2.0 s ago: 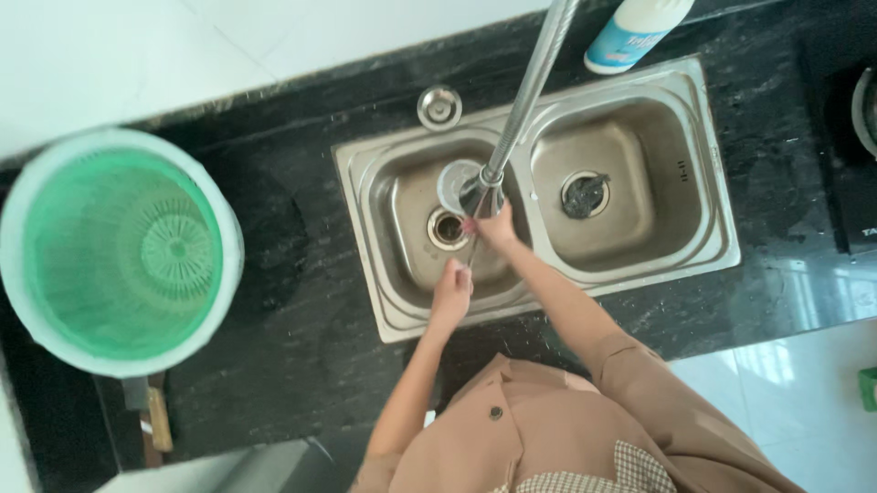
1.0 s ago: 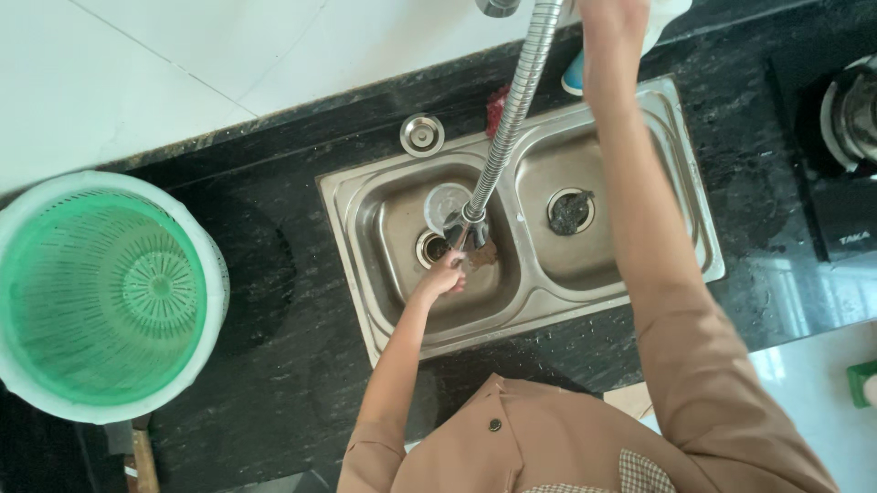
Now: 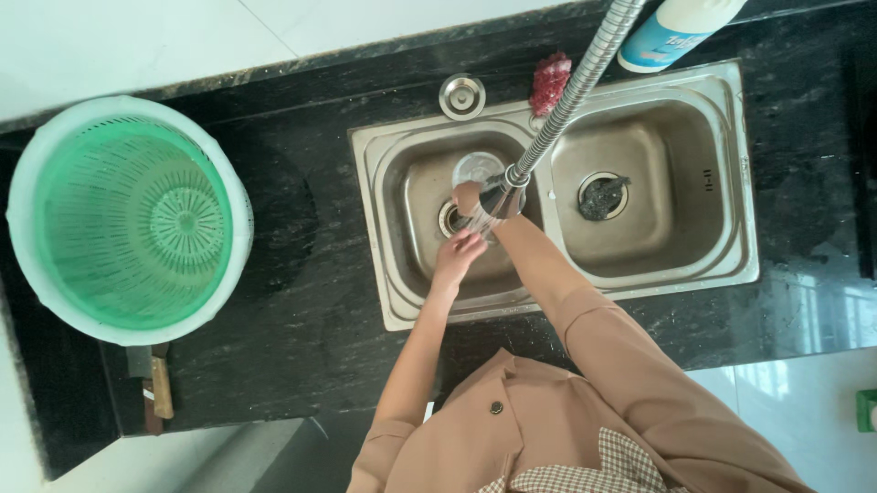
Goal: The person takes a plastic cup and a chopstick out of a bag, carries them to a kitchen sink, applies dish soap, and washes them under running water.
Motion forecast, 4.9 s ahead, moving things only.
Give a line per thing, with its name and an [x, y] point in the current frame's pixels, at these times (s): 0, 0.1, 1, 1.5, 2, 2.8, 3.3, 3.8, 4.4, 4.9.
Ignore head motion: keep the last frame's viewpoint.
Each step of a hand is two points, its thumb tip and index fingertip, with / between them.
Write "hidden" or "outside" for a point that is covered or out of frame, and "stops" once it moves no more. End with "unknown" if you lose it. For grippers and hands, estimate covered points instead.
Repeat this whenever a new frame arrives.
clear plastic cup: [477, 175] [477, 175] [477, 175] [477, 175] [477, 175] [477, 175] [477, 175] [477, 175] [485, 175] [476, 215]
brown wooden chopstick: [481, 229] [474, 236] hidden hidden hidden hidden hidden hidden hidden [459, 253]
left hand: [474, 238]/[471, 229] [478, 239]/[475, 229] [493, 198]/[497, 194] [482, 189]/[479, 182] [506, 209]/[452, 190] [489, 178]/[488, 175] [462, 201]/[468, 201] [473, 178]/[483, 181] [470, 222]/[475, 218] [467, 222]/[450, 206]
right hand: [453, 219]/[456, 216] [451, 217]/[452, 215] [457, 236]/[449, 226] [473, 186]/[462, 184] [455, 203]/[450, 197] [462, 202]/[461, 197] [493, 259]/[491, 258] [472, 247]/[479, 250] [466, 184]/[458, 156] [463, 224]/[463, 214]

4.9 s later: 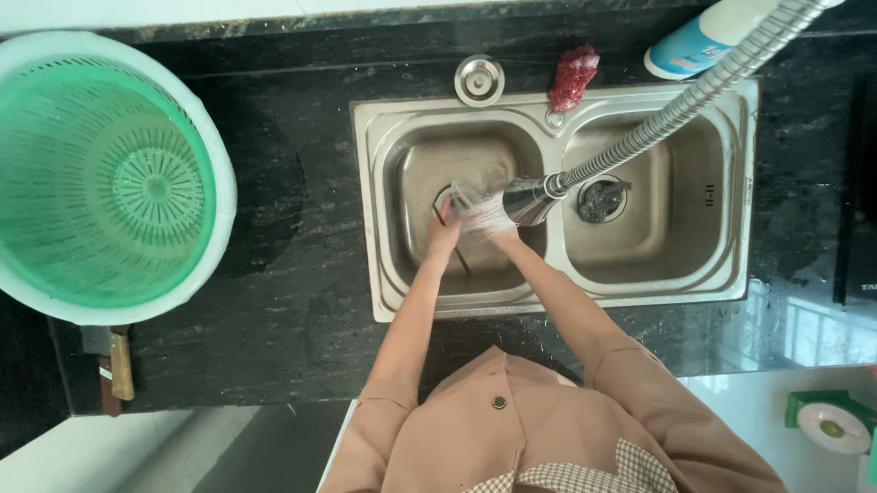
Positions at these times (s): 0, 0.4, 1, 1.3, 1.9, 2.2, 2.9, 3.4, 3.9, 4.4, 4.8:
clear plastic cup: [476, 203] [478, 205] [460, 199] [489, 213] [488, 197] [491, 216] [490, 204] [499, 216] [471, 225] [476, 217] [475, 212]
brown wooden chopstick: [454, 241] [444, 229] [429, 211] [455, 246] [453, 228] [459, 224] [471, 213] [433, 225] [419, 208] [399, 220] [412, 232]
clear plastic lid: hidden [434, 214] [436, 226] [430, 222] [430, 222] [430, 222] [430, 222] [434, 203] [439, 182] [415, 186] [424, 194]
left hand: [466, 210]/[449, 190] [441, 212]/[429, 202] [456, 208]/[445, 198] [465, 206]/[464, 207] [474, 195]/[475, 184] [514, 201]/[515, 187] [482, 205]/[484, 185] [489, 211]/[498, 194] [425, 194]/[431, 180] [404, 208]/[406, 190] [417, 219]/[422, 202]
right hand: [462, 211]/[462, 201] [492, 216]/[491, 199] [498, 210]/[489, 206] [505, 219]/[505, 216] [508, 235]/[508, 222] [484, 249]/[480, 240] [456, 235]/[457, 221] [470, 241]/[468, 224] [492, 258]/[479, 251] [509, 218]/[503, 218] [508, 201]/[497, 200]

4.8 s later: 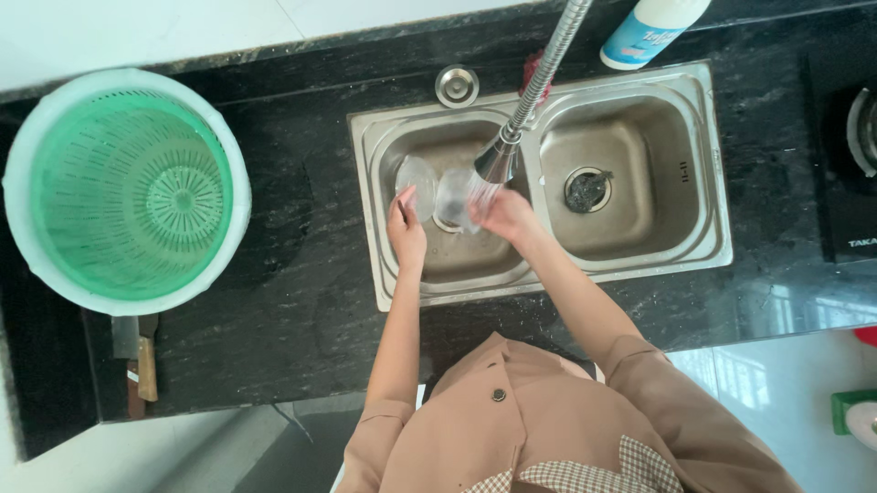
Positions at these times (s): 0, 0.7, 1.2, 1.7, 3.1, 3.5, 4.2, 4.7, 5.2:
clear plastic cup: [463, 200] [465, 199] [474, 195] [465, 201] [478, 190] [458, 201] [481, 197] [466, 207] [485, 205]
brown wooden chopstick: [404, 216] [417, 245] [415, 248] [437, 244] [442, 241] [437, 240] [436, 245] stops
clear plastic lid: [415, 188] [417, 196] [417, 203] [431, 203] [445, 205] [439, 203] [448, 193] [455, 185] hidden
left hand: [408, 204]/[412, 189] [410, 212]/[413, 197] [407, 216]/[410, 201] [430, 211]/[431, 199] [432, 206]/[434, 194] [431, 202]/[431, 195] [487, 184]/[494, 178] [455, 193]/[455, 191] [462, 188]/[469, 205]
right hand: [491, 186]/[481, 186] [492, 234]/[477, 223] [492, 235]/[478, 224] [502, 196]/[492, 198] [490, 231]/[482, 224] [492, 238]/[475, 231] [519, 191]/[504, 194] [499, 194]/[496, 197] [479, 230]/[477, 224]

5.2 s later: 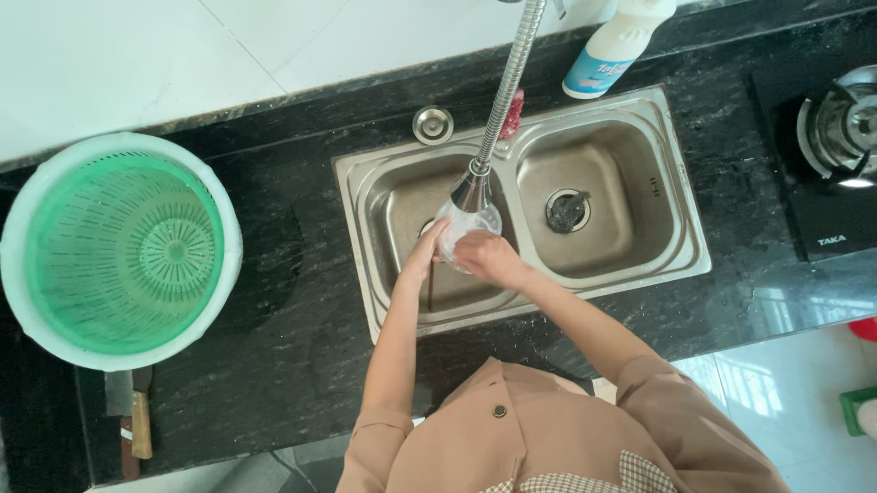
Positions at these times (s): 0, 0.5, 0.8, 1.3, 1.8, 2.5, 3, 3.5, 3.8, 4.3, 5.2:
clear plastic cup: [469, 233] [467, 228] [457, 225] [462, 227] [468, 235] [468, 237] [460, 212] [464, 226] [466, 222] [459, 235] [595, 69]
brown wooden chopstick: [430, 277] hidden hidden hidden hidden [448, 266] [442, 271] hidden hidden hidden [383, 242]
clear plastic lid: hidden hidden hidden hidden hidden hidden hidden hidden hidden [425, 202] [459, 221]
left hand: [446, 219]/[455, 234] [447, 220]/[453, 229] [438, 218]/[437, 222] [429, 215]/[444, 225] [466, 214]/[454, 203] [436, 216]/[452, 219] [428, 217]/[445, 229] [458, 229]/[453, 239] [461, 229]/[449, 242] [423, 214]/[430, 208] [447, 251]/[463, 227]
right hand: [464, 258]/[461, 252] [449, 244]/[444, 233] [446, 240]/[442, 233] [460, 263]/[453, 253] [499, 206]/[493, 210] [489, 238]/[487, 232] [471, 247]/[460, 241] [467, 269]/[452, 234] [464, 255]/[464, 239] [481, 206]/[477, 218] [554, 25]/[575, 30]

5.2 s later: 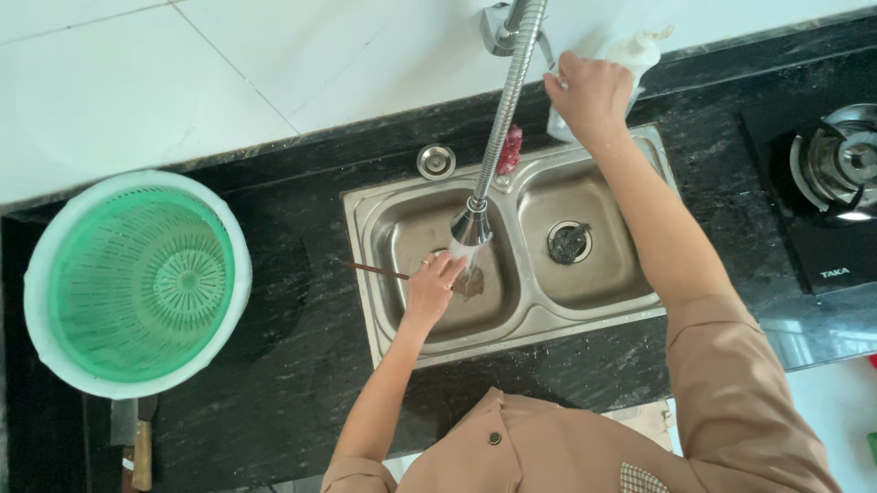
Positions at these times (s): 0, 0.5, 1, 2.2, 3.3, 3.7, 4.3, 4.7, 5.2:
clear plastic cup: [586, 112] [645, 21] [568, 150] [596, 277] [696, 230] [589, 272] [601, 314] [528, 430] outside
brown wooden chopstick: [388, 273] [400, 276] [402, 292] [479, 305] [518, 300] [517, 305] [527, 362] outside outside
clear plastic lid: [462, 253] [478, 249] [461, 257] [590, 267] [773, 189] [601, 276] [594, 355] [554, 469] outside
chrome faucet lever: [548, 53] [566, 10] [549, 12] [549, 12] [549, 12] [549, 12] hidden hidden hidden
left hand: [449, 282]/[466, 259] [455, 274]/[472, 258] [443, 273]/[458, 256] [464, 303]/[473, 287] [462, 316]/[467, 307] [489, 298]/[488, 292] [487, 385]/[489, 378] outside outside
right hand: [548, 74]/[567, 78] [566, 21]/[591, 19] [564, 107]/[574, 121] [625, 268]/[615, 273] [744, 213]/[741, 211] [612, 257]/[609, 258] [609, 344]/[604, 340] [563, 451]/[555, 452] outside

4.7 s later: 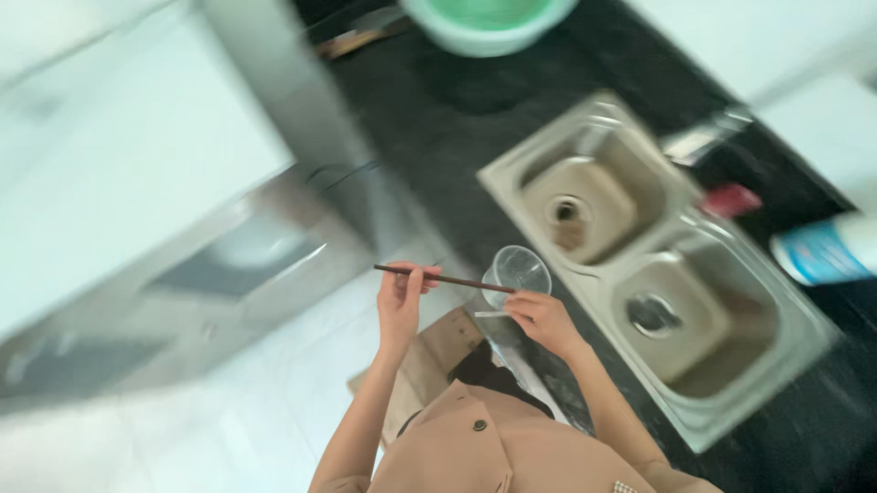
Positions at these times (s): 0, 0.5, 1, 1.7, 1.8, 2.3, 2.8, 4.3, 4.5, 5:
clear plastic cup: [517, 278] [325, 428] outside outside outside outside outside outside outside outside
brown wooden chopstick: [444, 278] outside outside outside outside outside outside outside outside outside
clear plastic lid: [493, 314] [330, 474] outside hidden hidden hidden hidden hidden hidden hidden
left hand: [416, 273]/[418, 270] outside outside outside outside outside outside outside outside outside
right hand: [512, 315]/[508, 309] [341, 456]/[333, 461] outside outside outside outside outside outside outside outside

